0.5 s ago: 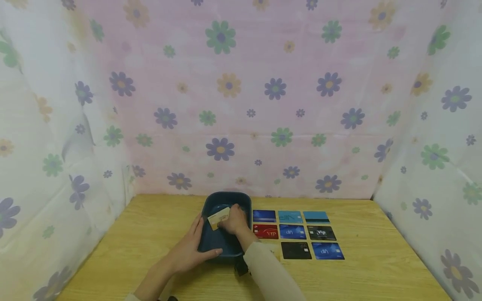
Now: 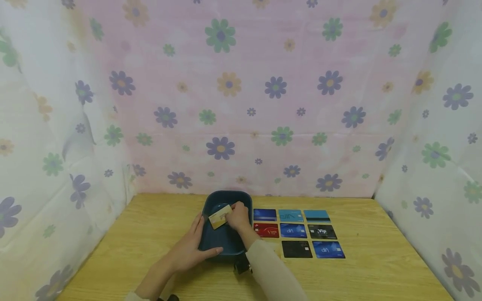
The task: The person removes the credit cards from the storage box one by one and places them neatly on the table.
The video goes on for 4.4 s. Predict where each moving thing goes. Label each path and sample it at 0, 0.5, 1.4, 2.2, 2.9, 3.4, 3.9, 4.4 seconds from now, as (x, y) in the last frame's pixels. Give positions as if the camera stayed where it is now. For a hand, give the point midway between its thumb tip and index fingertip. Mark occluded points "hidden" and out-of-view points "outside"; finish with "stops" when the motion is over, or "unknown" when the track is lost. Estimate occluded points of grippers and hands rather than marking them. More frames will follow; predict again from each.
gold credit card: (221, 217) (221, 217) (220, 219) (219, 214) (227, 211) (245, 218) (256, 222) (267, 227)
right hand: (224, 212) (221, 211) (221, 212) (220, 209) (228, 203) (245, 210) (256, 217) (268, 223)

